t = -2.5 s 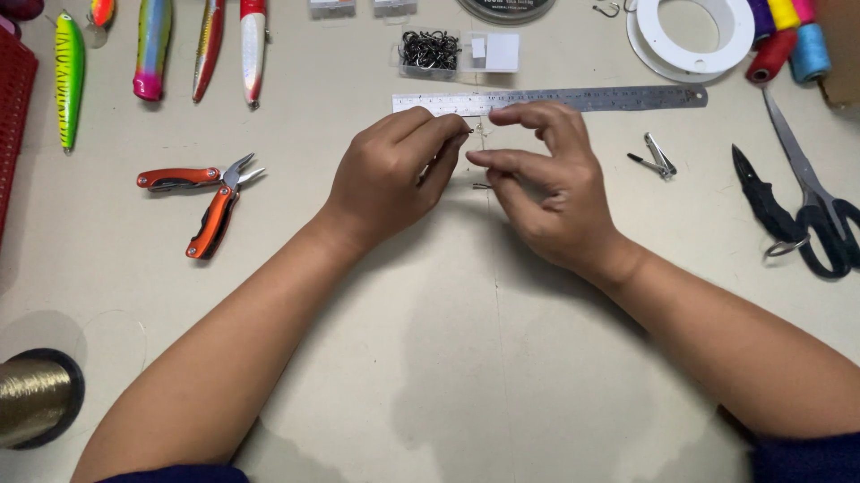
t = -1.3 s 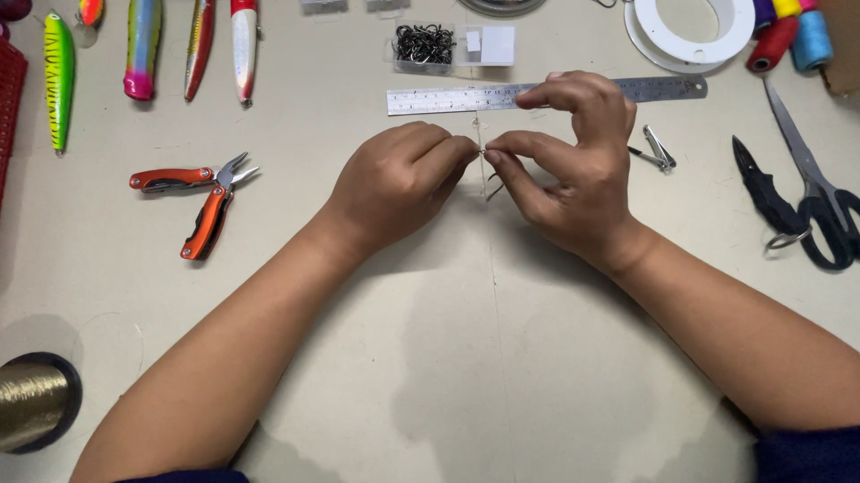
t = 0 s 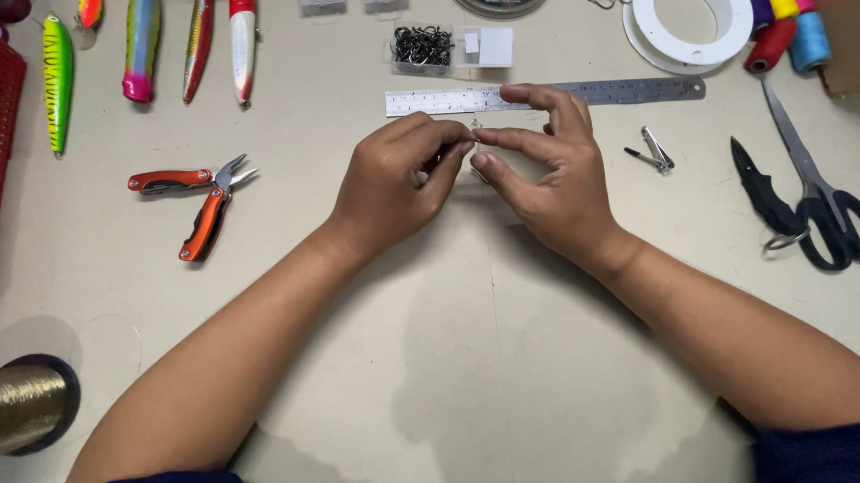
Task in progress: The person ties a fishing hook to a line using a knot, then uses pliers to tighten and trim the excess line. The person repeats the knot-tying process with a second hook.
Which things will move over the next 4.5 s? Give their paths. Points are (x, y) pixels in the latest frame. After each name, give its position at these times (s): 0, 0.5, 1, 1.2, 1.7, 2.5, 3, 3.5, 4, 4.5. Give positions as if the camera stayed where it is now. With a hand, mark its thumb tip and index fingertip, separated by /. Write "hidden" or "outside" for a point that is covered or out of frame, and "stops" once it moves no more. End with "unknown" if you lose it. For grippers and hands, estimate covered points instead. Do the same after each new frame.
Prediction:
black fishing hook: (473, 141) (474, 147) (487, 164) (489, 165) (464, 129) (473, 149) (485, 164) (472, 143) stops
black fishing hook: (481, 178) (493, 185) (505, 191) (505, 198) (480, 189) (496, 205) (505, 198) (496, 194) (495, 198) (494, 203)
thin clear fishing line: (476, 150) (479, 161) (484, 164) (486, 166) (476, 146) (480, 166) (482, 168) (479, 161) (476, 153) (478, 163)
left hand: (460, 144)/(467, 145) (459, 144)/(458, 146) (467, 152)/(470, 165) (464, 151)/(475, 161) (453, 136)/(457, 133) (456, 143)/(458, 147) (468, 154)/(468, 165) (459, 145)/(463, 143) (463, 148)/(466, 148) (459, 145)/(459, 145)
right hand: (476, 157)/(476, 131) (480, 156)/(482, 160) (493, 141)/(499, 143) (487, 148)/(489, 150) (476, 159)/(468, 148) (483, 152)/(486, 153) (492, 142)/(494, 144) (505, 135)/(498, 125) (472, 155)/(474, 137) (479, 151)/(482, 154)

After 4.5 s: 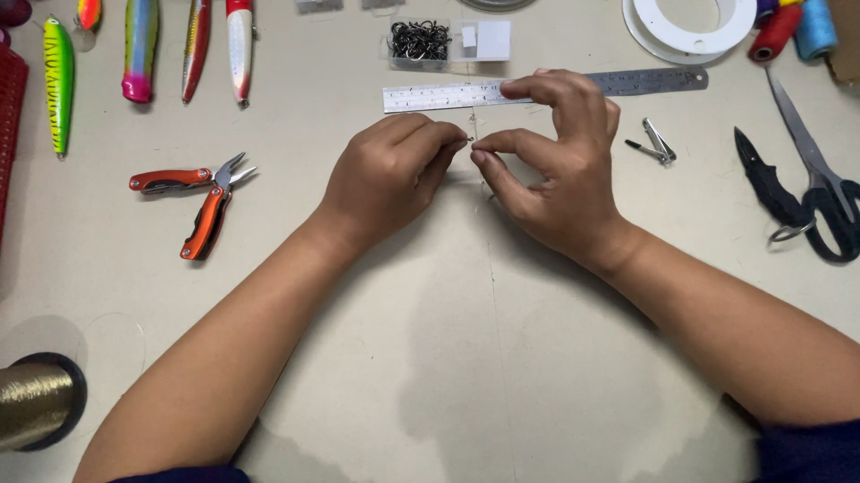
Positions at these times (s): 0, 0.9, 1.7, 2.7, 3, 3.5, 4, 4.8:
black fishing hook: (469, 140) (467, 131) (479, 145) (486, 159) (487, 163) (460, 123) (473, 141) (481, 152)
black fishing hook: (492, 197) (488, 186) (502, 184) (501, 190) (501, 191) (485, 187) (490, 185) (499, 181)
left hand: (456, 139)/(456, 139) (453, 138)/(454, 133) (466, 146)/(466, 145) (474, 160)/(470, 162) (472, 157)/(470, 164) (450, 129)/(449, 131) (466, 145)/(467, 144) (466, 146)/(463, 157)
right hand: (477, 145)/(480, 148) (476, 146)/(486, 149) (498, 130)/(499, 136) (495, 130)/(496, 135) (484, 142)/(489, 145) (472, 152)/(472, 137) (470, 151)/(475, 143) (483, 133)/(490, 132)

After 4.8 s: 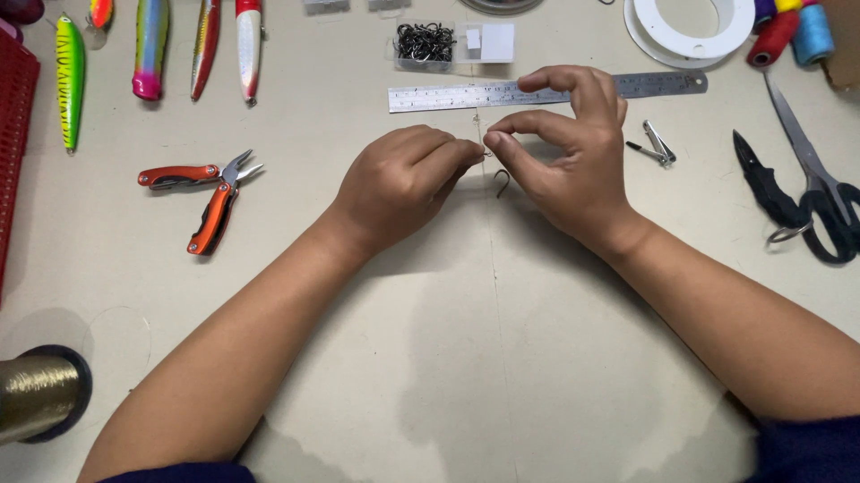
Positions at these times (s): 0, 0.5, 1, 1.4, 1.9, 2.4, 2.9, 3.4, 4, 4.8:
black fishing hook: (485, 153) (471, 134) (477, 142) (479, 148) (487, 157) (464, 125) (479, 140) (483, 148) (480, 152) (478, 154)
black fishing hook: (503, 182) (494, 180) (483, 177) (493, 192) (494, 189) (492, 181) (486, 186) (490, 188) stops
left hand: (470, 148)/(467, 158) (462, 142)/(463, 138) (470, 144)/(472, 146) (466, 151)/(465, 153) (469, 152)/(465, 165) (453, 131)/(454, 128) (468, 142)/(472, 142) (473, 151)/(469, 151) (465, 154)/(473, 151) (466, 157)/(470, 151)
right hand: (487, 135)/(494, 134) (503, 125)/(499, 115) (472, 153)/(480, 149) (484, 140)/(488, 150) (492, 139)/(494, 144) (507, 129)/(501, 123) (477, 147)/(484, 149) (492, 139)/(496, 149) (489, 150)/(483, 147) (486, 155)/(484, 152)

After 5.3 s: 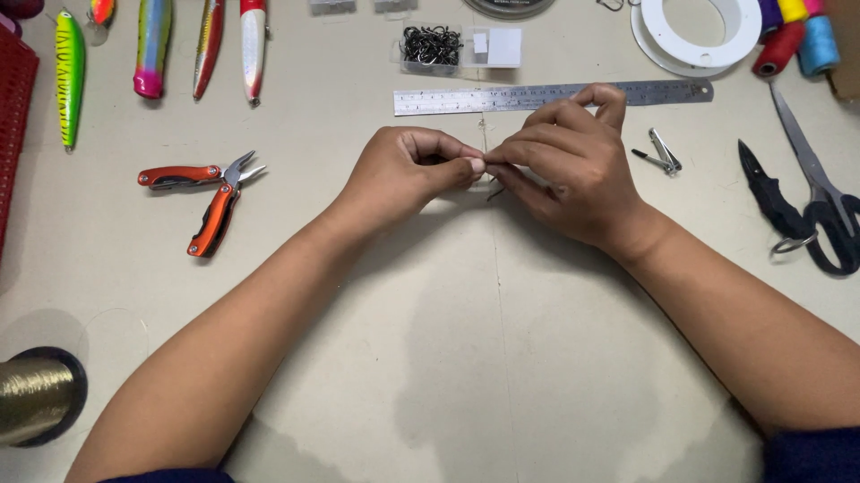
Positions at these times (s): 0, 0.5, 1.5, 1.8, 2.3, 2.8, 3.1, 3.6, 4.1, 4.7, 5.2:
black fishing hook: (484, 162) (492, 150) (483, 149) (494, 144) (498, 144) (476, 160) (489, 161) (495, 164) (490, 162) stops
left hand: (481, 164)/(483, 167) (482, 158)/(485, 145) (472, 159)/(487, 133) (479, 164)/(496, 134) (482, 167)/(502, 138) (466, 132)/(491, 134) (494, 133)/(515, 104) (498, 129)/(522, 113) (503, 125)/(506, 125) (481, 149)/(484, 159) (487, 149)/(486, 155)

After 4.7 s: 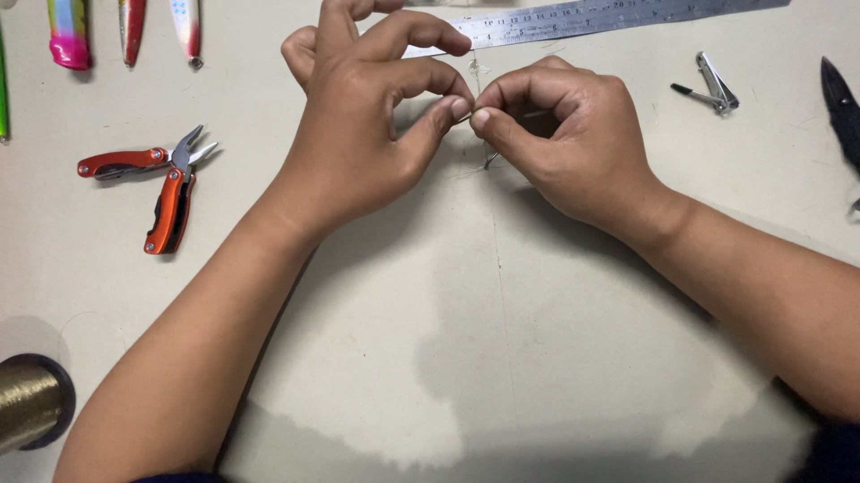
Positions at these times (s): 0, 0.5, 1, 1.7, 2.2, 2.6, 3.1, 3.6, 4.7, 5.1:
black fishing hook: (465, 117) (469, 113) (469, 112) (464, 110) (483, 98) (475, 90) (480, 55) (484, 58) (490, 97) (490, 96)
black fishing hook: (492, 160) (489, 159) (489, 158) (493, 148) (496, 143) (492, 142) (481, 141) hidden (513, 171) (487, 156)
thin clear fishing line: (476, 121) (475, 119) (473, 117) (480, 112) (482, 108) (479, 109) (492, 76) (496, 75) (492, 128) (488, 120)
left hand: (462, 101)/(467, 116) (470, 101)/(468, 109) (466, 104)/(467, 114) (460, 106)/(460, 105) (459, 102)/(472, 100) (464, 107)/(450, 62) (496, 74)/(528, 51) (513, 73)/(516, 87) (482, 81)/(485, 48) (481, 101)/(489, 92)
right hand: (476, 114)/(479, 114) (476, 114)/(480, 114) (478, 111)/(478, 112) (488, 103)/(487, 108) (493, 100)/(492, 106) (501, 87)/(498, 96) (517, 50)/(501, 52) (517, 54)/(503, 52) (503, 95)/(502, 86) (506, 85)/(502, 84)

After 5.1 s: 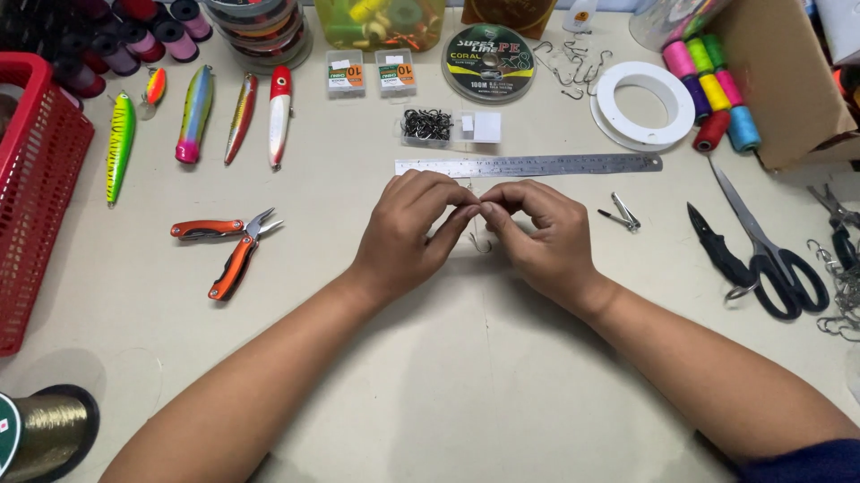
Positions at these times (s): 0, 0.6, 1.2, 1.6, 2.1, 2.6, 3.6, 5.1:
orange-handled pliers: (239, 244) (239, 244) (239, 244) (239, 244) (239, 244) (239, 244) (429, 222) (433, 217)
black fishing hook: (474, 241) (477, 245) (488, 237) (489, 238) (492, 251) (482, 227) hidden hidden
left hand: (472, 206)/(477, 201) (455, 191)/(457, 194) (459, 193)/(458, 195) (461, 192)/(459, 197) (464, 196)/(467, 193) (278, 249)/(244, 191) (445, 228)/(438, 194) (446, 226)/(439, 204)
right hand: (487, 199)/(484, 198) (484, 209)/(475, 202) (491, 199)/(483, 205) (494, 196)/(485, 205) (478, 206)/(469, 206) (483, 206)/(479, 206) (509, 198)/(504, 193) (490, 210)/(485, 206)

